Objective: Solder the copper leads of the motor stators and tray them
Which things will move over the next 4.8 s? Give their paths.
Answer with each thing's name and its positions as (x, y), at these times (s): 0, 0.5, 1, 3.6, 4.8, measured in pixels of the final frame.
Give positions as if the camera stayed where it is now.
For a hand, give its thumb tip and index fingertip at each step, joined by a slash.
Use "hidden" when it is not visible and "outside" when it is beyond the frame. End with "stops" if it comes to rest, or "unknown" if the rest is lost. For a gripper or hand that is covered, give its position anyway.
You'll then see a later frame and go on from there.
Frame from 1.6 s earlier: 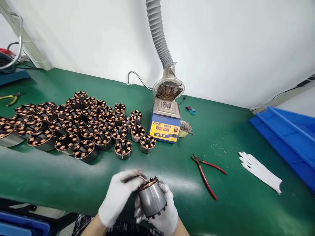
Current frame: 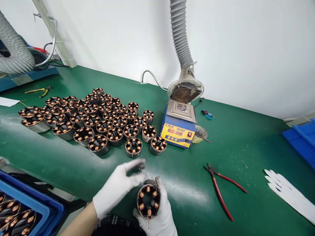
steel motor stator with copper windings: (149, 200) (149, 201) (149, 199) (194, 106) (206, 97)
left hand: (144, 168)/(144, 160) (150, 178)/(148, 172) (145, 165)/(141, 162) unknown
right hand: (136, 207)/(156, 179) (140, 207)/(161, 176) (137, 207)/(158, 178) (186, 100)/(190, 98) (206, 84)/(204, 89)

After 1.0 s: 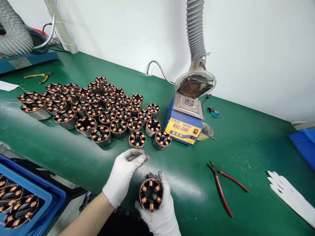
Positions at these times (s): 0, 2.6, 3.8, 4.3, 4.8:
steel motor stator with copper windings: (151, 193) (204, 102) (218, 92) (213, 124) (196, 162)
right hand: (138, 200)/(161, 173) (196, 94)/(200, 93) (220, 78)/(217, 83) (196, 126)/(223, 120) (189, 162)/(214, 150)

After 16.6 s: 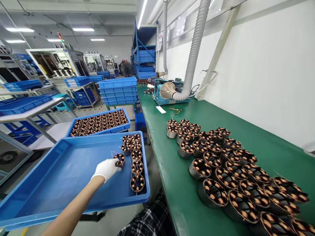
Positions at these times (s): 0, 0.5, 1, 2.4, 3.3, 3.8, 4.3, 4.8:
steel motor stator with copper windings: (119, 161) (129, 159) hidden hidden hidden hidden hidden hidden
steel motor stator with copper windings: (213, 193) (213, 193) outside outside hidden hidden hidden hidden
left hand: (121, 167)/(119, 165) (162, 173)/(163, 166) outside outside unknown

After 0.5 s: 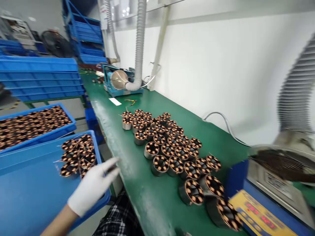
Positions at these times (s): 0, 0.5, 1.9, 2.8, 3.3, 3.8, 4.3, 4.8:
steel motor stator with copper windings: (160, 166) (169, 208) outside outside outside outside outside outside
left hand: (117, 168)/(118, 160) (158, 212)/(170, 215) outside outside outside outside outside outside

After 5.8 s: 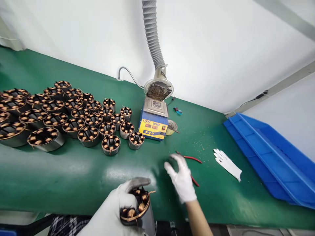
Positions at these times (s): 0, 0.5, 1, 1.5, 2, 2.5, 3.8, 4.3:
steel motor stator with copper windings: (137, 210) (134, 185) (137, 186) (137, 187) (135, 191) (126, 197) (123, 195) (121, 195)
left hand: (144, 206)/(150, 186) (133, 185)/(139, 174) (128, 207)/(134, 162) (122, 175)/(120, 157) (127, 167)/(129, 166) (130, 174)/(125, 173) (111, 165)/(112, 155) (115, 172)/(116, 168)
right hand: (167, 164)/(166, 159) (139, 183)/(133, 171) (145, 174)/(132, 174) (145, 173)/(128, 175) (143, 174)/(125, 183) (130, 190)/(123, 177) (109, 209)/(129, 172) (111, 207)/(127, 173)

